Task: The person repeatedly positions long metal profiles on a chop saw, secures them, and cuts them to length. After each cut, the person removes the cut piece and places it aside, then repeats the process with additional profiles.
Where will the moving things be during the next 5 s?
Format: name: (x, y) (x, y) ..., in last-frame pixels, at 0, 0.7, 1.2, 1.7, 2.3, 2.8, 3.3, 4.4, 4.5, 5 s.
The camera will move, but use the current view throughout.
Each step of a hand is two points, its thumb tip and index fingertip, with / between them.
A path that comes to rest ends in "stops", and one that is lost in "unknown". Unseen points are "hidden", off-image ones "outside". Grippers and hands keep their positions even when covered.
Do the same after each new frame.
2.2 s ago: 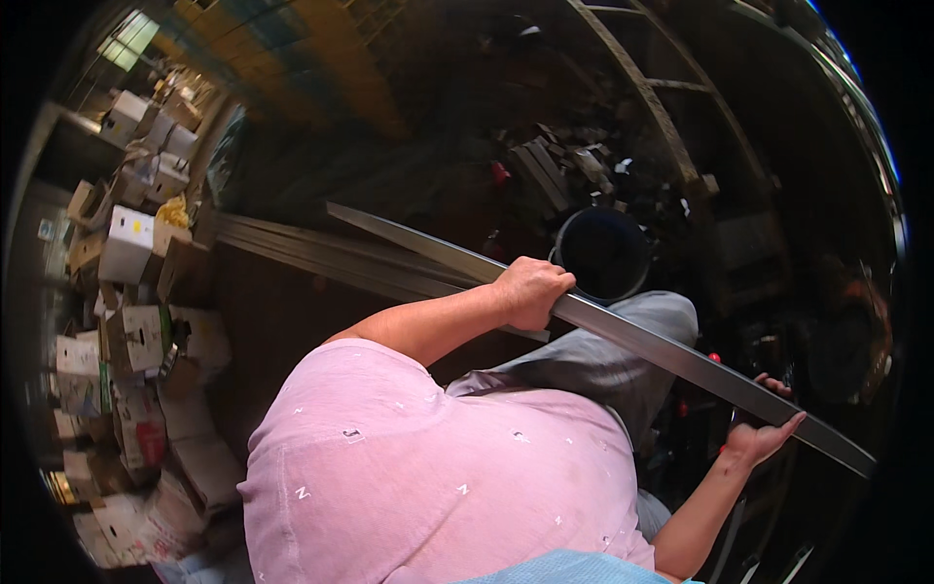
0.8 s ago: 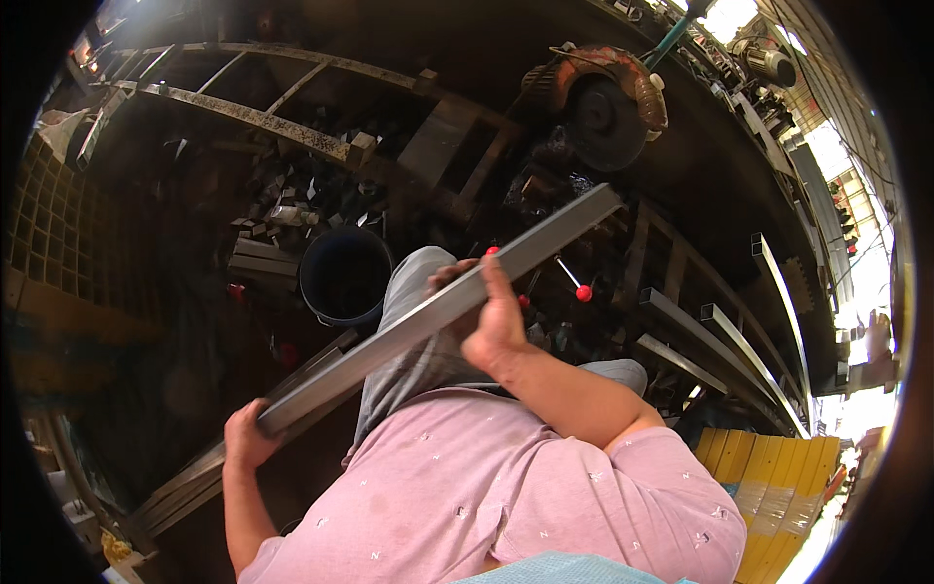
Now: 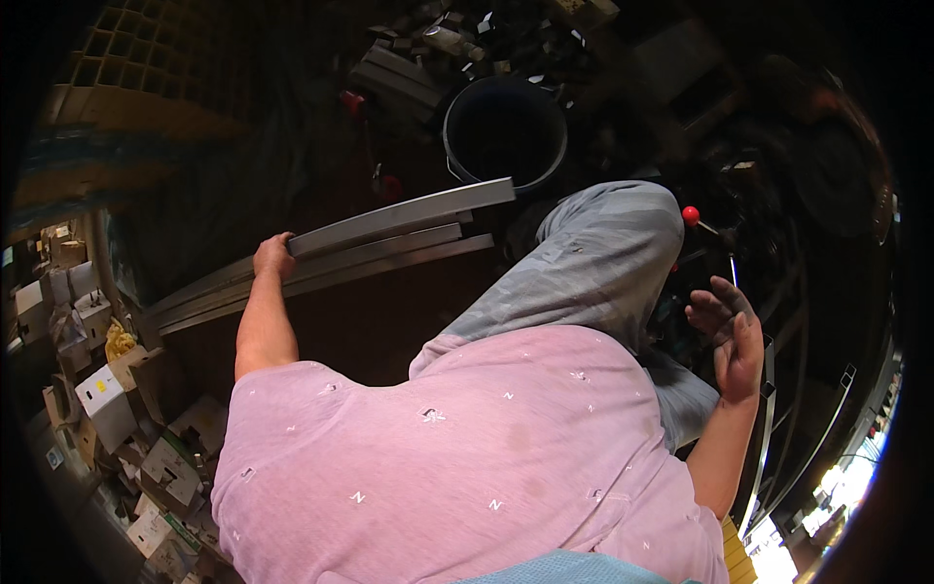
shorter square metal tube: (324, 239) (334, 246) (380, 226) hidden hidden hidden hidden hidden hidden hidden
long square metal tube: hidden hidden hidden (824, 461) (824, 461) (824, 461) (824, 461) (814, 474) (812, 480) (808, 480)
long square metal tube: (768, 408) (768, 408) (768, 408) (768, 408) (769, 415) (763, 420) (746, 419) (746, 428) (749, 427) (749, 420)
left hand: (292, 258)/(293, 235) (331, 261)/(314, 240) (368, 249)/(354, 241) (572, 149)/(543, 148) (747, 347)/(767, 333) (739, 351)/(754, 326) (812, 377)/(832, 363) (826, 382)/(836, 380) (819, 392)/(829, 390) (807, 358)/(816, 356)
right hand: (744, 312)/(715, 279) (687, 310)/(671, 301) (692, 334)/(673, 324) (753, 416)/(743, 398) (738, 408)/(732, 388) (733, 396)/(732, 381) (736, 434)/(742, 414) (741, 446)/(749, 417) (749, 443)/(755, 417) (760, 433)/(757, 409)

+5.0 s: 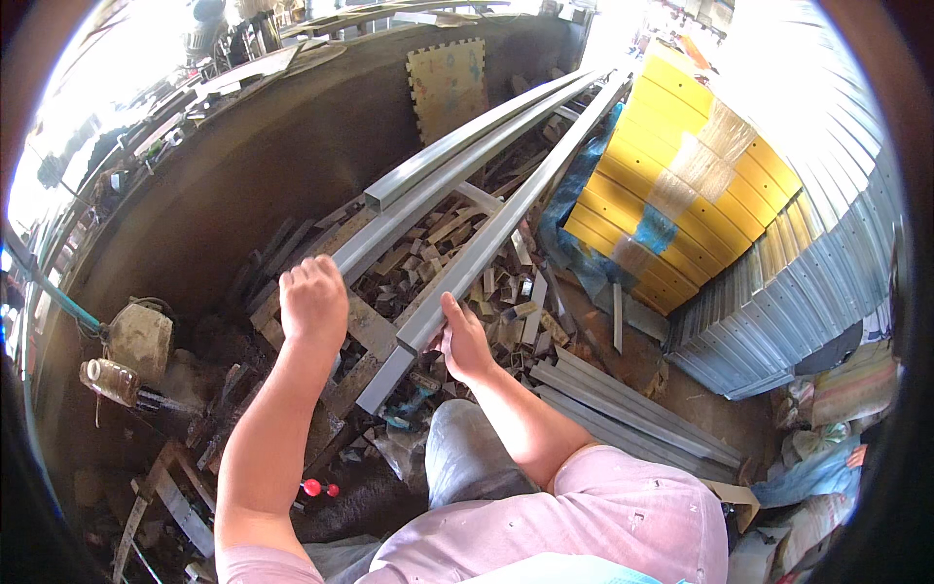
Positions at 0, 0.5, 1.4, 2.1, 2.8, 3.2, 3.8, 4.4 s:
long square metal tube: (460, 168) (428, 215) (328, 289) (320, 289) (309, 306) (325, 292) (335, 284) (341, 281)
long square metal tube: (460, 274) (437, 286) stops
vise handle with red knobs: (306, 485) (306, 485) (306, 485) (283, 480) (287, 479) (291, 476) stops
left hand: (326, 285)/(317, 269) (259, 377)/(251, 361) (242, 500)/(219, 490) (276, 513)/(274, 524) (283, 517)/(278, 527) (294, 513)/(291, 523) (295, 514)/(293, 522) (345, 463)/(333, 461)
right hand: (448, 296)/(427, 305) (394, 377)/(378, 435) (299, 313)/(305, 332) (290, 315)/(297, 333) (279, 339)/(292, 348) (289, 350)/(275, 330) (293, 341)/(286, 323) (295, 345)/(286, 320)

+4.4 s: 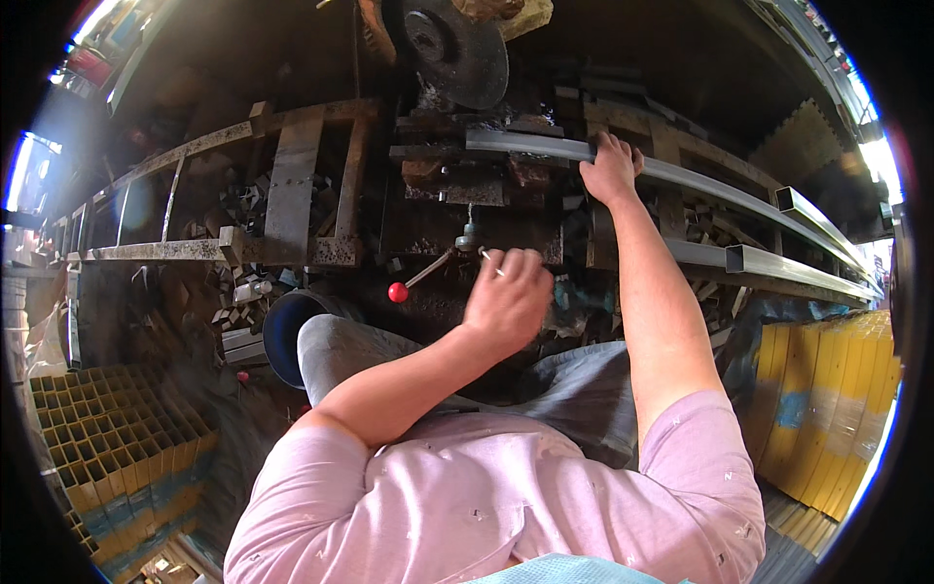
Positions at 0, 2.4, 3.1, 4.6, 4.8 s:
orange chop saw head with teal lever: (445, 29) (455, 47) (467, 45) (435, 11) (435, 11)
left hand: (541, 300)/(532, 286) (436, 246)/(444, 253) (429, 248)/(436, 254) (423, 236)/(435, 251) (416, 233)/(429, 247)

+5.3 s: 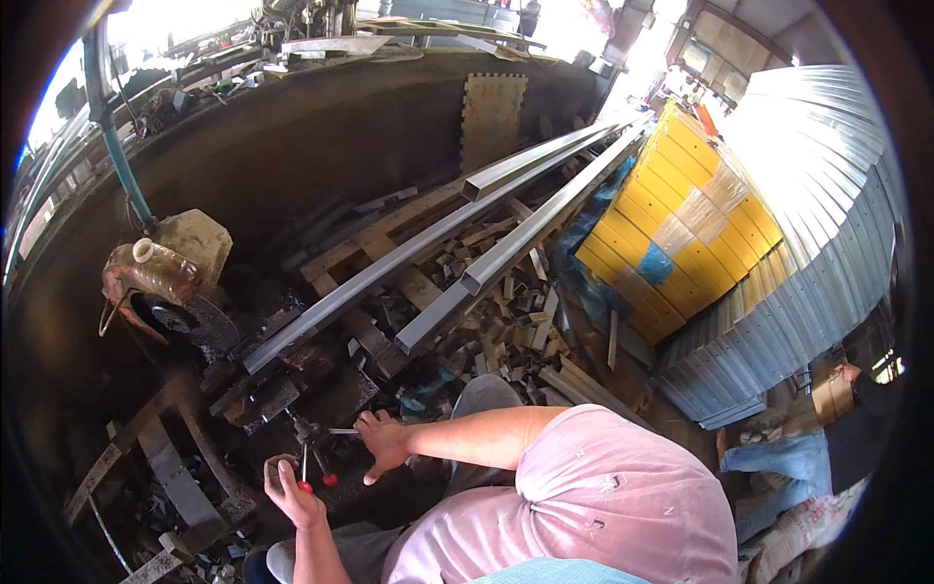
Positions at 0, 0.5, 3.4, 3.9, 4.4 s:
orange chop saw head with teal lever: (168, 289) (168, 289) hidden (216, 276) (218, 278)
left hand: (282, 458)/(292, 459) (311, 458)/(309, 459) (341, 441)/(335, 451) stops

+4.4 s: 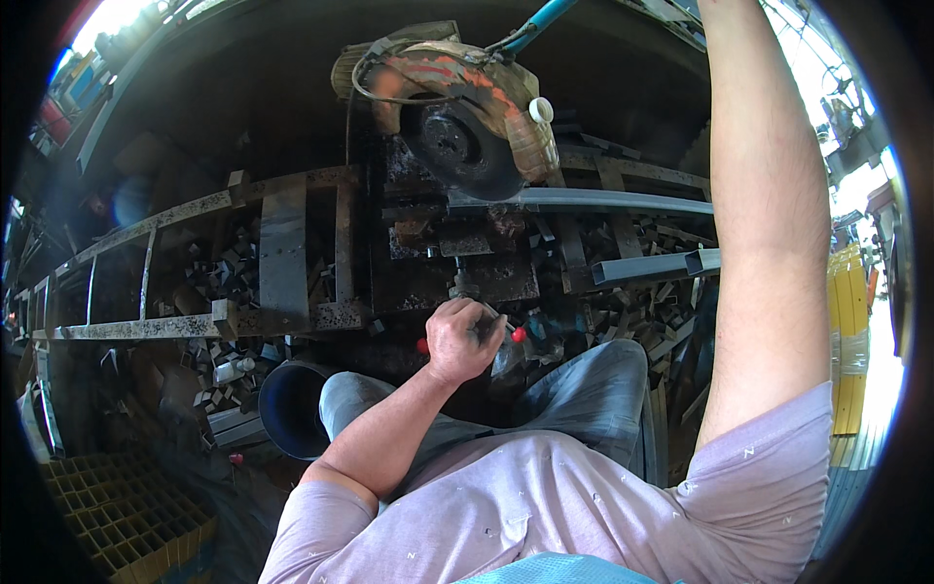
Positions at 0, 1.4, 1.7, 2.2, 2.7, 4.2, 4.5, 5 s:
orange chop saw head with teal lever: (455, 109) (455, 114) (456, 115) (457, 116) (453, 121) (468, 127) stops

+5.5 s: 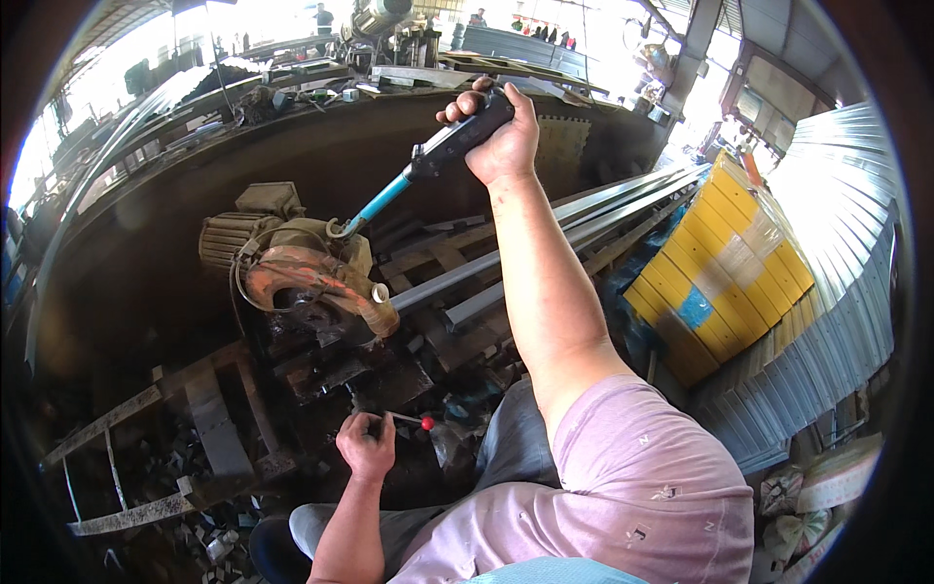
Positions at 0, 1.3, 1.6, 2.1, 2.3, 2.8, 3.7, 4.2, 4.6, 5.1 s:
vise handle with red knobs: (374, 415) (381, 416) (377, 417) (377, 416) (381, 419) (404, 435) (415, 436) (417, 429) (398, 425) (393, 420)
left hand: (386, 416)/(378, 426) (388, 416)/(379, 425) (390, 415)/(381, 423) (393, 413)/(384, 422) (401, 416)/(392, 425) (432, 425)/(423, 433) (444, 427)/(435, 434) (445, 433)/(423, 420) (378, 463)/(362, 467) (377, 461)/(351, 460)
right hand: (515, 83)/(479, 88) (520, 87)/(486, 91) (524, 87)/(492, 90) (523, 88)/(490, 88) (498, 57)/(461, 56) outside/(377, 23) (419, 381)/(416, 377) (416, 437)/(429, 430) (421, 434)/(432, 440) (449, 396)/(441, 411)

